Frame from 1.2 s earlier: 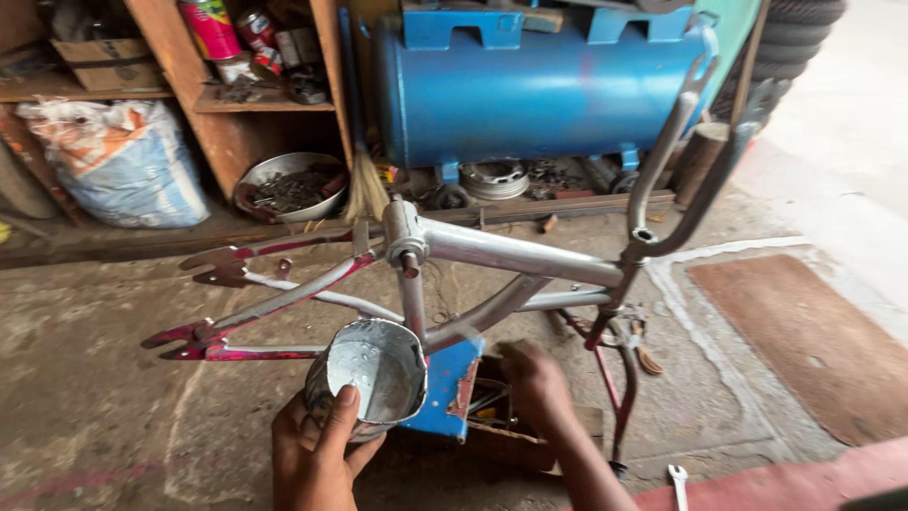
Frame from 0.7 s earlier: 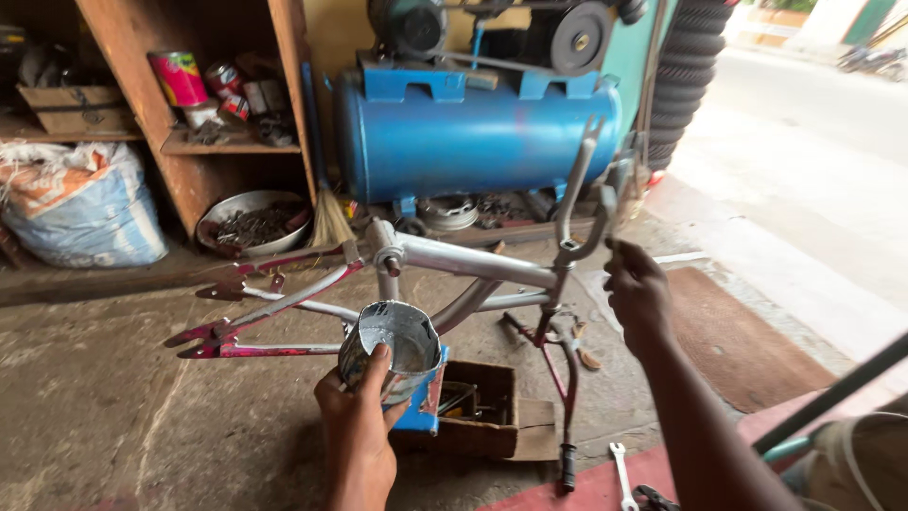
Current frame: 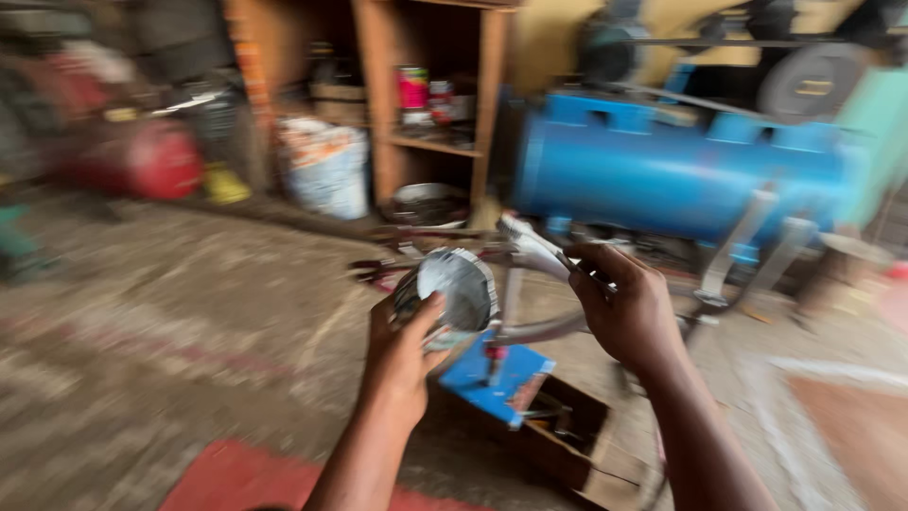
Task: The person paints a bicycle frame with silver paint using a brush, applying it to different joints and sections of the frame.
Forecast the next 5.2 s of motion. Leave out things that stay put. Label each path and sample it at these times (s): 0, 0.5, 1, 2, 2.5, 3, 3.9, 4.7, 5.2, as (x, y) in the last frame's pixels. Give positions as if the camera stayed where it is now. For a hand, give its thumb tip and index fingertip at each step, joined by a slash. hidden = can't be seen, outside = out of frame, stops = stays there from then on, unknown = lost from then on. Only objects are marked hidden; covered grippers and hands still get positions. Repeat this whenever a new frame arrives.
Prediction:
tin can of silver paint: (445, 299) (323, 311) (310, 323) (348, 307) (316, 293) (313, 283) (312, 278) stops
thin paintbrush: (550, 251) (392, 307) (365, 300) (411, 300) (443, 340) (483, 290) (443, 257) (421, 262) (418, 261)
left hand: (437, 299)/(416, 292) (319, 325)/(289, 305) (284, 319)/(288, 320) (325, 296)/(325, 309) (288, 281)/(304, 293) (288, 269)/(297, 287) (289, 262)/(290, 284) stops
right hand: (577, 274)/(575, 250) (408, 320)/(403, 310) (380, 313)/(373, 303) (435, 313)/(425, 298) (443, 356)/(440, 345) (484, 307)/(489, 290) (458, 276)/(459, 264) (442, 275)/(442, 263) (436, 272)/(438, 259)

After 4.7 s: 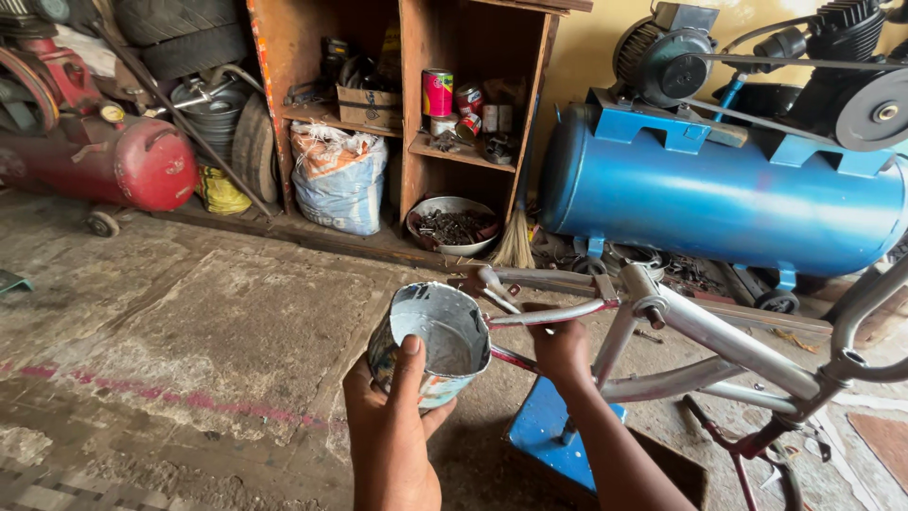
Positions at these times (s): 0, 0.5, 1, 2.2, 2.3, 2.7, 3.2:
thin paintbrush: (504, 302) (502, 302) (551, 299) (584, 322) (587, 326) (584, 338) (582, 334)
right hand: (531, 320)/(529, 305) (526, 317)/(527, 301) (567, 320)/(569, 312) (585, 347)/(585, 335) (591, 353)/(593, 342) (579, 363)/(590, 346) (578, 362)/(586, 344)

